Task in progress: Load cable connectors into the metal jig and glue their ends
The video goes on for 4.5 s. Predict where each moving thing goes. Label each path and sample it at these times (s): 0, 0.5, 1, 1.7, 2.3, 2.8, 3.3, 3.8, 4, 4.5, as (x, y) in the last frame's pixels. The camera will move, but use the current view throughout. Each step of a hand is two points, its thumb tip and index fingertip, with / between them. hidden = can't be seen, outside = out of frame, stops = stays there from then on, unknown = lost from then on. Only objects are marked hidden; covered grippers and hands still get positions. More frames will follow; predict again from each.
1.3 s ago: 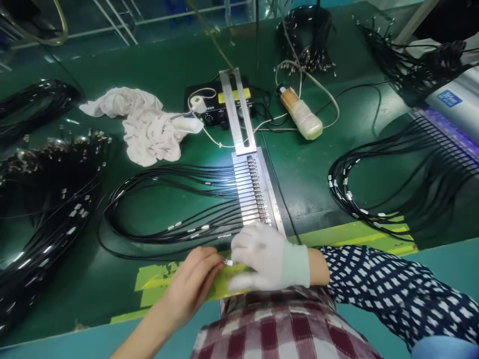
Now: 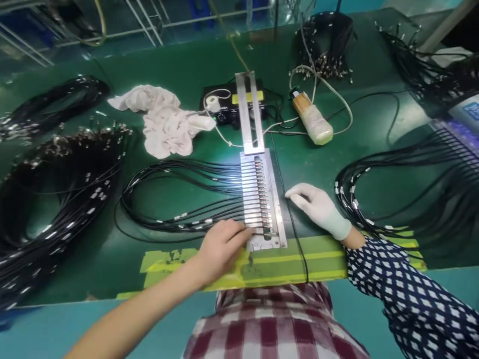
glue dispenser syringe with hose: (295, 95) (295, 95) (295, 95) (295, 95) (296, 87) (354, 90) (388, 202) (449, 157) (433, 148) (350, 154)
tape-wrapped plastic bottle holder: (313, 120) (313, 120) (313, 120) (313, 120) (311, 111) (322, 167) (302, 236) (299, 116) (312, 99) (315, 96)
left hand: (239, 239)/(250, 233) (245, 236)/(255, 233) (247, 242)/(258, 236) (241, 245)/(255, 234) (259, 260)/(259, 222) (267, 237)/(263, 196) (277, 263)/(282, 217) (301, 131)/(283, 120) (324, 95)/(303, 95) (246, 156)/(242, 153)
right hand: (290, 193)/(285, 196) (287, 193)/(283, 197) (287, 193)/(282, 198) (285, 194)/(281, 198) (298, 123)/(309, 101) (326, 165)/(312, 142) (405, 187)/(327, 174) outside/(454, 132) outside/(427, 135) (315, 160)/(320, 146)

